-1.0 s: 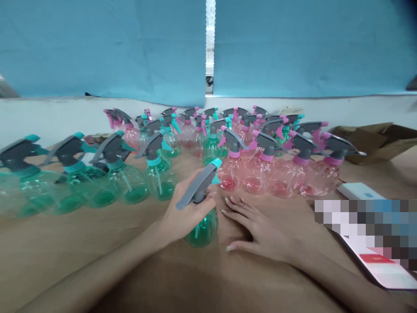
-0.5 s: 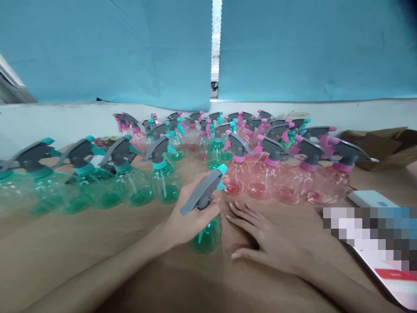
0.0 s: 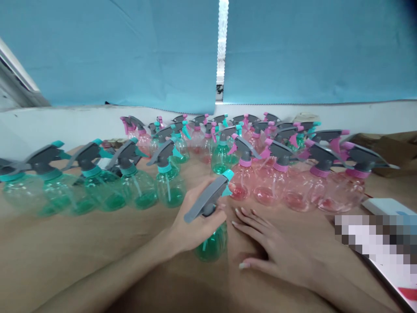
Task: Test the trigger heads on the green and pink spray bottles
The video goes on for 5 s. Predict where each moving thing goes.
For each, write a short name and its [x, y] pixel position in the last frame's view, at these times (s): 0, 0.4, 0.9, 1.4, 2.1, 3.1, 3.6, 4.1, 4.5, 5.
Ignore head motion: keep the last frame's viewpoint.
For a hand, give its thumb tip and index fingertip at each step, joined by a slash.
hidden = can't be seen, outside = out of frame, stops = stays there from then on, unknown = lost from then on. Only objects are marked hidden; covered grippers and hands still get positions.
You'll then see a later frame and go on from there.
green spray bottle: [208, 221] [205, 219] [206, 216] [203, 213] hidden [204, 213] [203, 213] [202, 214] stops

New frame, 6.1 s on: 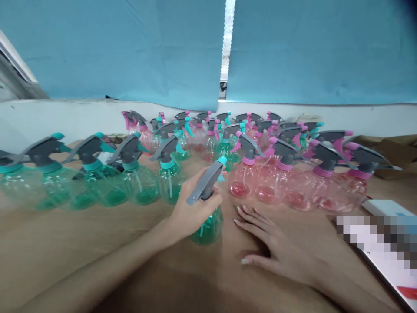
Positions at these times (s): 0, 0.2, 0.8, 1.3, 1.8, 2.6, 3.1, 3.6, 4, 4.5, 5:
green spray bottle: [207, 210] [206, 210] [205, 211] [206, 210] [206, 210] [202, 205] [204, 177] [201, 175] [202, 171] stops
pink spray bottle: [244, 170] [244, 170] [244, 170] [244, 170] [244, 170] [244, 170] [244, 170] [244, 170] [244, 170] [245, 169] [249, 194]
left hand: [217, 193]/[225, 177] [217, 193]/[223, 178] [216, 193]/[222, 186] [217, 191]/[222, 178] [217, 191]/[223, 177] [220, 203]/[204, 164] [171, 236]/[176, 219] [180, 224]/[183, 206] [199, 216]/[198, 201] [227, 212]/[226, 197] [259, 194]/[240, 163]
right hand: [244, 263]/[236, 221] [245, 263]/[236, 221] [245, 264]/[236, 221] [246, 263]/[236, 221] [243, 264]/[235, 221] [198, 224]/[209, 198] [195, 190]/[213, 171] [193, 188]/[211, 168] [244, 185]/[250, 179] [239, 177]/[253, 159] [236, 207]/[250, 190]

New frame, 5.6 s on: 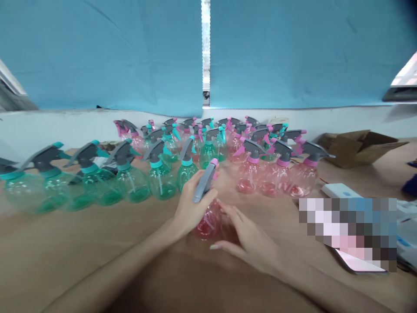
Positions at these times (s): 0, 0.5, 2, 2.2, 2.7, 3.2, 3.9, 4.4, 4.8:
left hand: [214, 191]/[219, 179] [211, 188]/[215, 187] [213, 190]/[217, 186] [213, 190]/[218, 185] [213, 189]/[216, 186] [213, 189]/[217, 186] [212, 195]/[216, 194] [212, 191]/[218, 185] [213, 192]/[219, 184]
right hand: [215, 246]/[217, 203] [227, 244]/[222, 208] [231, 239]/[224, 209] [228, 237]/[223, 209] [229, 235]/[224, 210] unknown

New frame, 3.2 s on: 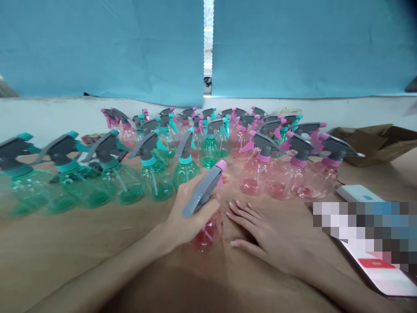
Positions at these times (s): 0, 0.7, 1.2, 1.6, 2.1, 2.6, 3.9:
left hand: [216, 194]/[222, 190] [216, 203]/[221, 202] [215, 197]/[223, 190] [217, 199]/[224, 189] [221, 202]/[235, 179] [219, 203]/[235, 180] [214, 202]/[224, 185]

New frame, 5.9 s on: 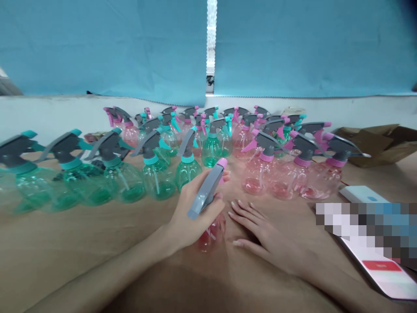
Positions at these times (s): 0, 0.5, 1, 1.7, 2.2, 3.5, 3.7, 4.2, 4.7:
pink spray bottle: [208, 215] [205, 217] [207, 212] [208, 213] [208, 213] [208, 211] [211, 210] [222, 199] [225, 176]
left hand: [219, 195]/[227, 180] [215, 199]/[222, 197] [214, 198]/[222, 192] [218, 194]/[222, 188] [219, 195]/[225, 187] [219, 193]/[223, 182] [223, 192]/[226, 176] [250, 187]/[238, 164] [196, 225]/[199, 199]

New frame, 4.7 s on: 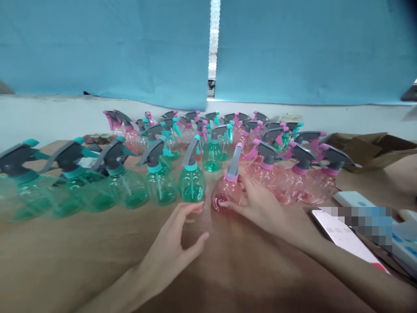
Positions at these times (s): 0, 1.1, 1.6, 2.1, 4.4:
pink spray bottle: [229, 184] [230, 170] stops
left hand: [202, 232]/[204, 208] [218, 232]/[222, 220] [236, 222]/[241, 215] [235, 225]/[239, 221] unknown
right hand: [225, 201]/[231, 173] [233, 190]/[236, 172] [269, 181]/[275, 172] [256, 182]/[265, 169] [236, 269]/[231, 223]

